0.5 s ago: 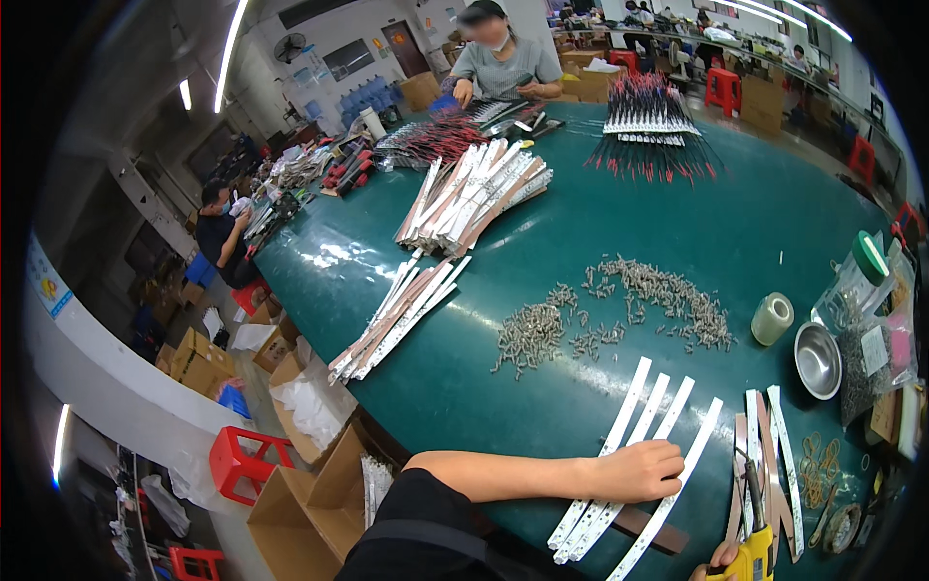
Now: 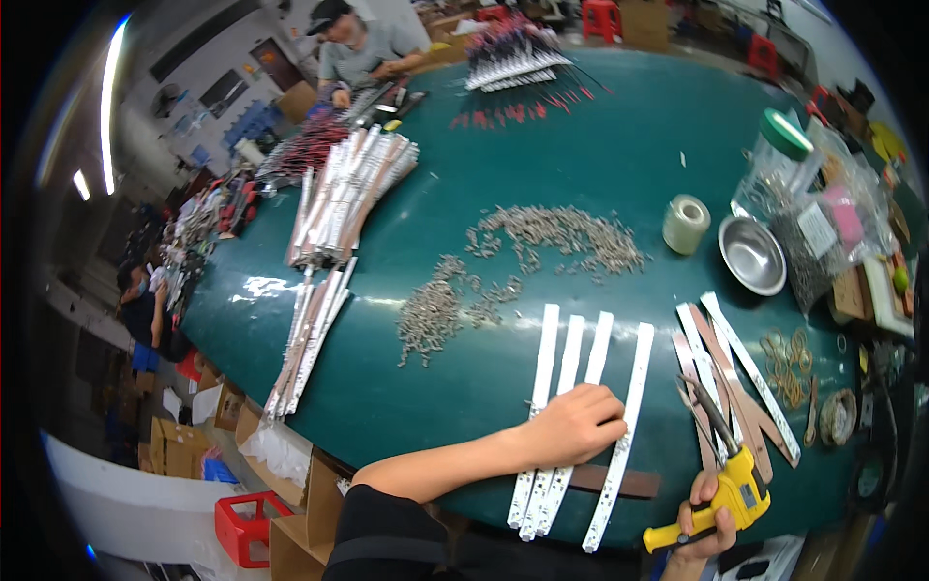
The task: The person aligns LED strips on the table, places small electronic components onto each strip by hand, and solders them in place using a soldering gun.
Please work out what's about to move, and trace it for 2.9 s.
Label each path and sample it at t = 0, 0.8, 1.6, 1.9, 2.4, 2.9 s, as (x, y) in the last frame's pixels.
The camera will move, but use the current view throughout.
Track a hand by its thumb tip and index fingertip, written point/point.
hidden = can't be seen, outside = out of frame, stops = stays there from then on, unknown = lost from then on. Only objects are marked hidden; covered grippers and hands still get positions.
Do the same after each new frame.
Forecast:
yellow soldering gun: (737, 482) (738, 480) (698, 522) stops
right hand: (723, 508)/(725, 460) (730, 507)/(729, 444) (664, 548)/(700, 485) (659, 551)/(697, 486) (667, 547)/(712, 484) (664, 549)/(706, 485)

